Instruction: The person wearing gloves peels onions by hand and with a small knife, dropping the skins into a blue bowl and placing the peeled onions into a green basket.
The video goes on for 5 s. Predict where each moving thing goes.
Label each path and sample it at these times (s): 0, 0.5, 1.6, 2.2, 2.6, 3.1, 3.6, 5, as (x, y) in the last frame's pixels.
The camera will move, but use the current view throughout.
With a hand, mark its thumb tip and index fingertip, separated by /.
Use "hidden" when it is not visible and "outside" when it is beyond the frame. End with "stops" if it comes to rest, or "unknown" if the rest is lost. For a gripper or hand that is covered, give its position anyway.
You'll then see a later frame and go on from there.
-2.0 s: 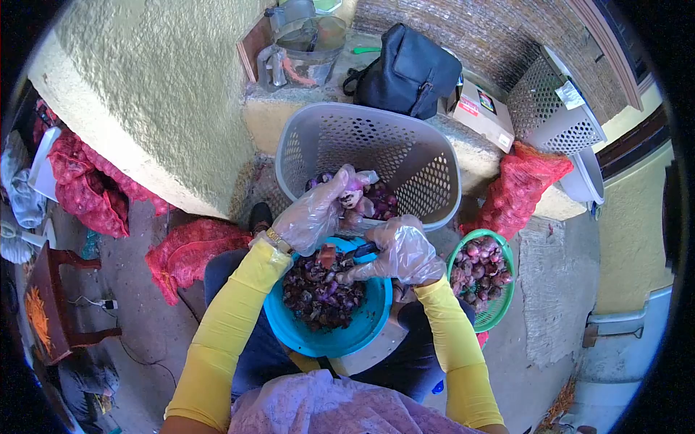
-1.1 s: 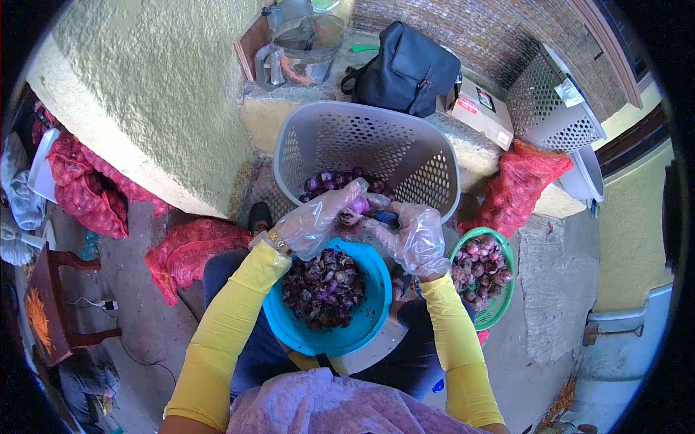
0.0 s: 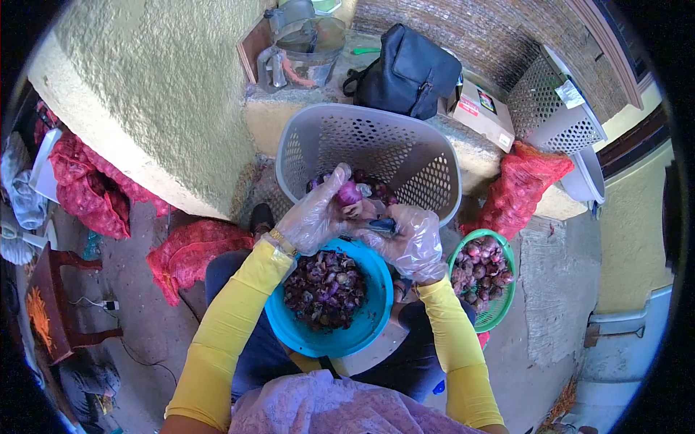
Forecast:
small blue-handled knife: (379, 225) (385, 211) (392, 212) (384, 209) (391, 205) (381, 213) (378, 224) (380, 236)
left hand: (338, 169)/(364, 190) (348, 179)/(365, 184) (334, 168)/(360, 183) (327, 164)/(358, 184) (339, 173)/(377, 189) (333, 175)/(353, 191) (320, 169)/(362, 183) (340, 174)/(350, 171)
right hand: (356, 238)/(382, 222) (365, 220)/(373, 208) (365, 220)/(371, 217) (366, 221)/(368, 207) (364, 214)/(372, 198) (359, 223)/(361, 213) (352, 239)/(358, 226) (358, 256)/(350, 240)

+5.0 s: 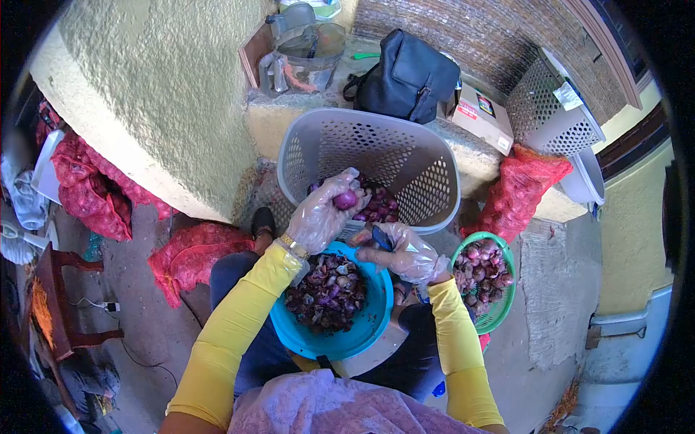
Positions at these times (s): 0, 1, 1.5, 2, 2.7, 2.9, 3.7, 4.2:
small blue-handled knife: (380, 238) (400, 205) (490, 234) hidden hidden hidden (518, 271) (428, 251)
left hand: (341, 177)/(351, 174) (345, 178)/(357, 185) (362, 190)/(372, 190) (361, 191)/(369, 192) (356, 191)/(368, 190) (358, 190)/(367, 190) (360, 186)/(371, 186) (398, 266)/(403, 239)
right hand: (358, 257)/(351, 242) (378, 217)/(379, 207) (474, 236)/(479, 230) (480, 295)/(488, 297) (487, 287)/(502, 295) (486, 293)/(505, 292) (499, 272)/(507, 266) (391, 264)/(415, 229)

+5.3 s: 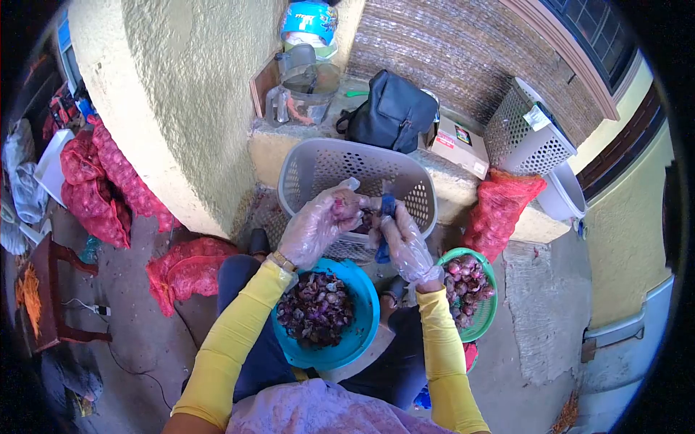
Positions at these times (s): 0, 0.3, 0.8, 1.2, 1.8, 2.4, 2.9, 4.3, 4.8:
small blue-handled knife: (386, 217) (375, 209) (370, 232) (366, 233) (366, 232) (362, 236) (358, 239) stops
red onion with papery skin: (344, 206) (330, 211) (342, 234) (343, 238) (342, 236) (341, 238) (341, 236) (336, 227) (341, 233)
left hand: (334, 194)/(355, 186) (315, 189)/(350, 201) (337, 212)/(359, 226) (342, 215)/(362, 232) (340, 207)/(365, 226) (342, 210)/(358, 230) (340, 214)/(351, 232) (314, 206)/(349, 207) (337, 208)/(362, 214)
right hand: (381, 219)/(372, 208) (360, 219)/(364, 211) (348, 254)/(364, 234) (345, 255)/(367, 234) (347, 251)/(361, 227) (341, 256)/(366, 238) (335, 253)/(360, 244) (335, 240)/(346, 235) (338, 241)/(352, 226)

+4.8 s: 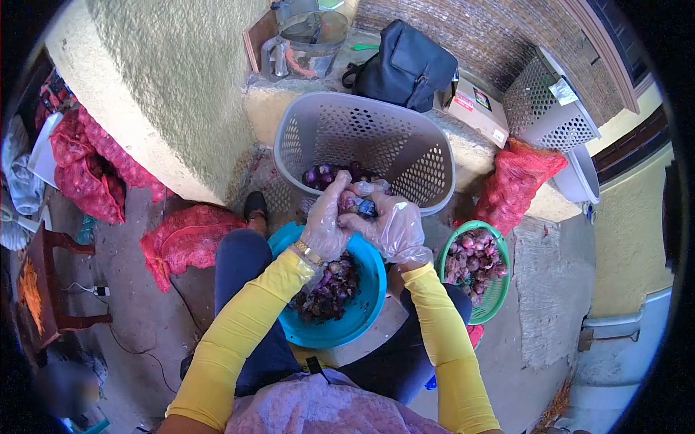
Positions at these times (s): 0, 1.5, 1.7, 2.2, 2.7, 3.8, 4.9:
small blue-handled knife: (365, 206) (364, 206) (358, 207) (362, 206) (361, 204) (365, 206) (361, 236)
red onion with papery skin: (347, 202) (347, 202) (339, 198) (344, 198) (342, 195) (350, 199) (331, 191)
left hand: (342, 172)/(373, 180) (325, 171)/(366, 184) (304, 175)/(352, 172) (318, 171)/(366, 181) (311, 172)/(358, 173) (327, 169)/(365, 181) (327, 170)/(338, 165)
right hand: (343, 213)/(360, 194) (336, 219)/(357, 194) (330, 211)/(354, 209) (335, 219)/(358, 197) (343, 213)/(359, 201) (340, 216)/(356, 191) (345, 261)/(369, 236)

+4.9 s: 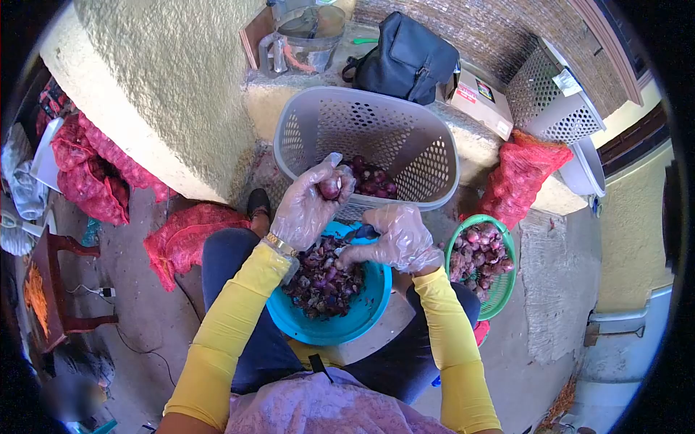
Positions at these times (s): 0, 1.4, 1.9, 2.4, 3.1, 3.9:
small blue-handled knife: (362, 232) (378, 180) (385, 187) (378, 187) (386, 190) (396, 197)
red onion with papery skin: (330, 188) (336, 177) (353, 181) (343, 180) (349, 197) (343, 194)
left hand: (326, 165)/(337, 161) (322, 159)/(345, 157) (356, 191)/(359, 163) (352, 202)/(353, 163) (355, 218)/(357, 177) (347, 216)/(351, 179)
right hand: (346, 259)/(370, 233) (374, 188)/(368, 189) (359, 201)/(362, 184) (363, 207)/(364, 190) (366, 201)/(365, 201) (370, 208)/(370, 203)

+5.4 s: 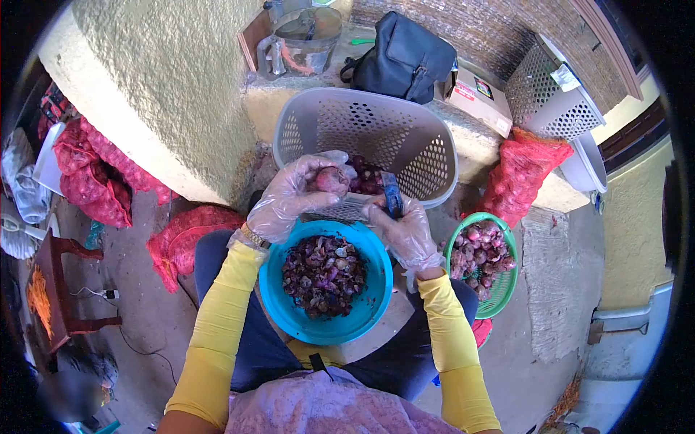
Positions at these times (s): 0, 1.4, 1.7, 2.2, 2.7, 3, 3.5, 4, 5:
small blue-handled knife: (392, 197) (355, 206) (355, 204) (354, 198) (350, 201) (350, 204) (389, 207) (390, 177) (378, 213)
red onion with papery skin: (331, 181) (341, 191) (341, 191) (342, 192) (341, 193) (341, 193) (334, 185) (336, 176) (321, 160)
left hand: (337, 202)/(342, 160) (344, 205)/(348, 179) (344, 205)/(349, 179) (341, 205)/(350, 179) (343, 205)/(348, 180) (344, 206)/(348, 180) (335, 195)/(343, 168) (329, 171)/(347, 154) (299, 145)/(328, 139)
right hand: (372, 203)/(369, 206) (361, 238)/(359, 201) (361, 239)/(362, 201) (350, 236)/(361, 204) (349, 240)/(356, 221) (350, 245)/(355, 222) (375, 229)/(375, 215) (348, 205)/(365, 166) (353, 241)/(356, 221)

